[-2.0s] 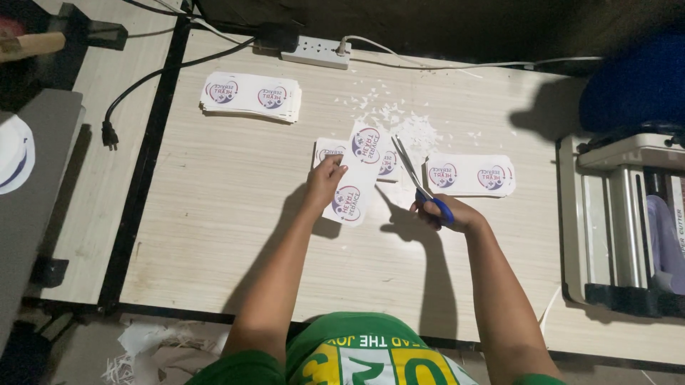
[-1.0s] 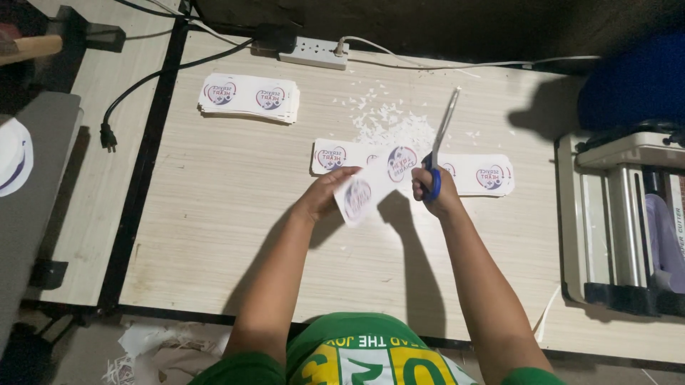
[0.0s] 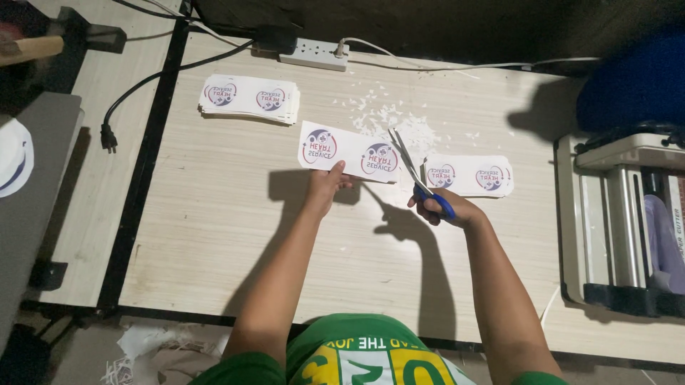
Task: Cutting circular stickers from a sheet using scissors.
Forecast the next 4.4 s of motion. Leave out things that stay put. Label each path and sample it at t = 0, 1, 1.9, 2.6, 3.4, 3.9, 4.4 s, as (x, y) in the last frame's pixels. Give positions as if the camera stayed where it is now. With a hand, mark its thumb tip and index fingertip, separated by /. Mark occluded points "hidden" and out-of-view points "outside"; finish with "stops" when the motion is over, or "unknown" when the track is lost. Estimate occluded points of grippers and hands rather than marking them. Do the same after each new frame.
blue-handled scissors: (418, 182) (415, 175) (435, 159) (524, 163) (389, 172) (381, 174) (429, 161)
white sheet with two heart logos: (349, 154) (355, 172) (389, 198) (477, 175) (471, 178) stops
white sheet with two heart logos: (348, 157) (348, 157) (348, 157) (348, 157) (358, 163) (359, 168) (366, 173)
left hand: (342, 163)/(345, 161) (348, 164)/(344, 154) (379, 196)/(382, 183) (446, 172)/(453, 165) (351, 189)/(354, 162) (352, 170)/(349, 173) (347, 168)/(348, 170)
right hand: (428, 201)/(412, 206) (426, 195)/(410, 200) (421, 179)/(426, 178) (521, 182)/(524, 178) (398, 185)/(398, 171) (390, 188)/(390, 177) (407, 173)/(410, 175)

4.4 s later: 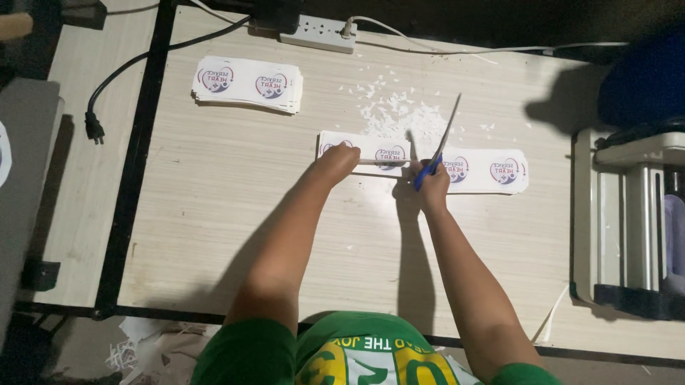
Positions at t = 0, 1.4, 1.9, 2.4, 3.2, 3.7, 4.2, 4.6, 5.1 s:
blue-handled scissors: (440, 150) (439, 160) (437, 151) (456, 151) (426, 188) (432, 185) (428, 186) (428, 173) (445, 142)
white sheet with two heart logos: (371, 161) (368, 154) (367, 152) (391, 130) (350, 137) (344, 135) (354, 139) (373, 164) (381, 192)
left hand: (352, 158)/(353, 159) (367, 179)/(360, 158) (365, 175)/(359, 157) (374, 167)/(364, 167) (350, 145)/(350, 138) (343, 144)/(345, 138) (346, 145)/(341, 138) (364, 164)/(364, 152) (378, 183)/(380, 175)
right hand: (415, 162)/(419, 164) (413, 170)/(418, 164) (411, 161)/(416, 160) (432, 153)/(432, 151) (437, 208)/(415, 204) (452, 207)/(419, 205) (432, 209)/(421, 209) (441, 194)/(420, 194) (420, 168)/(428, 171)

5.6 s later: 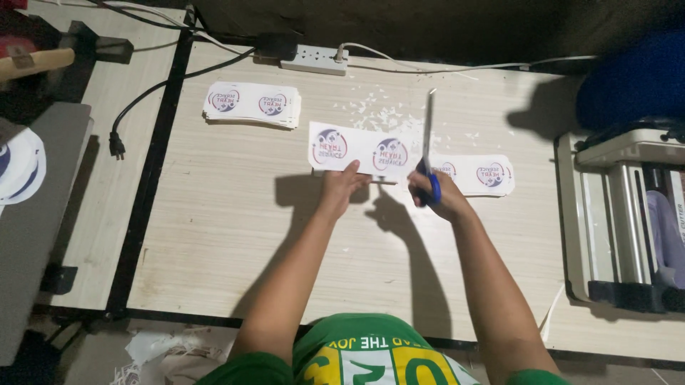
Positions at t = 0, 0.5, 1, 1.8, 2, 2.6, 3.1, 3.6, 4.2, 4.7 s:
blue-handled scissors: (426, 156) (422, 184) (419, 178) (438, 160) (487, 158) (519, 162) (451, 160) (374, 180) (396, 167) (428, 163)
white sheet with two heart logos: (359, 150) (354, 152) (362, 175) (391, 205) (428, 191) (469, 182) stops
left hand: (358, 163)/(359, 159) (350, 163)/(352, 158) (352, 168)/(346, 160) (381, 202)/(385, 189) (399, 188)/(404, 171) (443, 181)/(444, 167) (371, 182)/(371, 163) (347, 183)/(345, 166) (344, 179)/(344, 177) (343, 174)/(340, 175)
right hand: (415, 172)/(417, 177) (434, 203)/(420, 210) (432, 197)/(414, 203) (422, 182)/(430, 184) (468, 177)/(473, 177) (517, 180)/(521, 179) (459, 175)/(453, 169) (389, 190)/(388, 178) (396, 185)/(397, 179) (406, 169)/(410, 171)

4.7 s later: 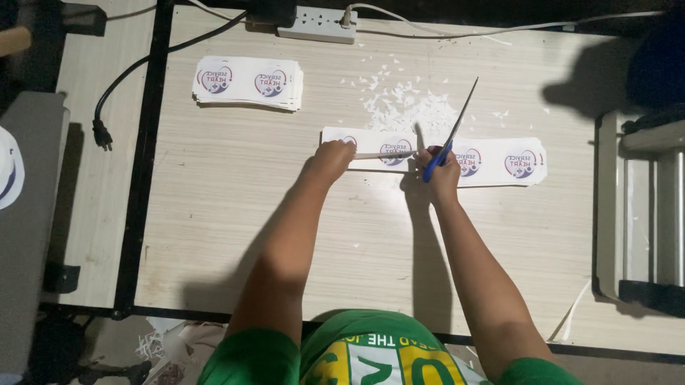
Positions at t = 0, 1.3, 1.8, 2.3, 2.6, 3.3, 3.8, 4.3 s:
blue-handled scissors: (448, 141) (418, 133) (419, 134) (422, 130) (419, 130) (422, 130) (425, 129) (433, 126)
white sheet with two heart logos: (377, 155) (372, 141) stops
left hand: (350, 153)/(348, 153) (393, 150)/(361, 155) (392, 149)/(360, 153) (394, 148)/(361, 157) (394, 146)/(362, 152) stops
right hand: (422, 149)/(427, 150) (396, 155)/(407, 154) (393, 155)/(405, 154) (397, 152)/(406, 150) (400, 156)/(404, 147) (397, 152)/(403, 149) (399, 151)/(403, 146) (415, 149)/(420, 144)

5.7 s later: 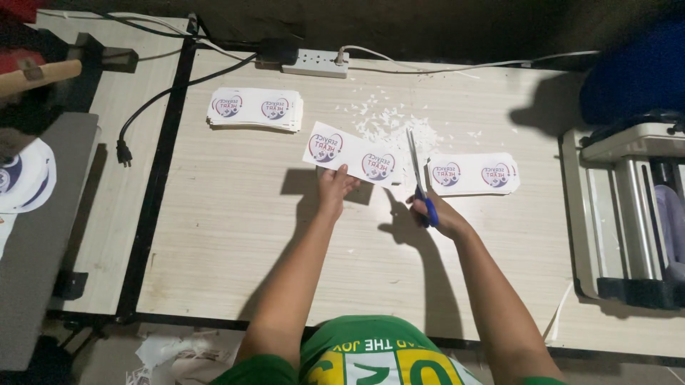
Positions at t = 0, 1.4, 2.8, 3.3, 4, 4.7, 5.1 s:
blue-handled scissors: (420, 184) (422, 159) (419, 185) (413, 173) (452, 157) (534, 155) (517, 158)
white sheet with two heart logos: (351, 156) (373, 199) (341, 147) (365, 179) (398, 203) (474, 179) (472, 181)
left hand: (344, 165)/(350, 165) (368, 185)/(371, 180) (339, 160)/(337, 153) (354, 176)/(353, 157) (383, 200)/(390, 178) (448, 181)/(453, 166) (420, 180)/(419, 164)
right hand: (413, 198)/(410, 202) (409, 181)/(413, 186) (423, 204)/(418, 210) (424, 193)/(414, 200) (435, 178)/(439, 177) (526, 176)/(533, 172) (502, 171)/(509, 168)

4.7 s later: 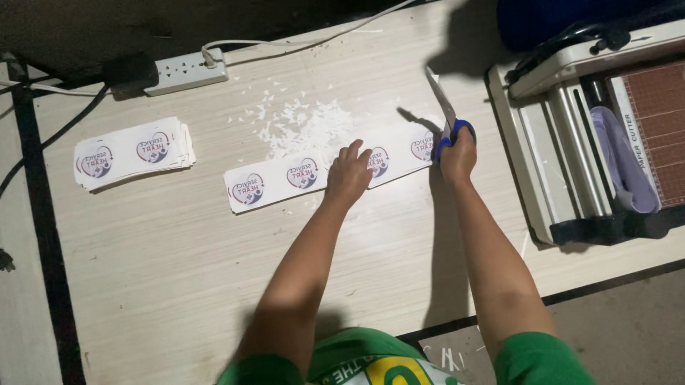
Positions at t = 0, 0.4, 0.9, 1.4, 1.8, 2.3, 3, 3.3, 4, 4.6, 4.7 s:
blue-handled scissors: (448, 115) (431, 126) (315, 191) (312, 204) (320, 208) (321, 204) (340, 183) (360, 157) (332, 159) (342, 167) (347, 185)
white sheet with two heart logos: (275, 181) (275, 181) (275, 181) (273, 183) (271, 185) (273, 186) (276, 184) (291, 194) (280, 185) (277, 176) (273, 169)
left hand: (369, 172)/(370, 153) (340, 178)/(334, 162) (277, 206)/(268, 186) (273, 207)/(268, 194) (270, 208)/(266, 197) (271, 208)/(267, 198) (263, 197)/(264, 197) (275, 204)/(274, 206) (286, 211)/(275, 210) (275, 192)/(284, 190) (266, 188)/(277, 189)
right hand: (447, 139)/(452, 133) (420, 144)/(426, 139) (306, 195)/(310, 207) (317, 205)/(319, 225) (326, 211)/(332, 231) (322, 207)/(328, 226) (332, 185)/(333, 202) (339, 173)/(336, 169) (318, 180)/(324, 182) (331, 195)/(337, 191) (343, 208)/(346, 203)

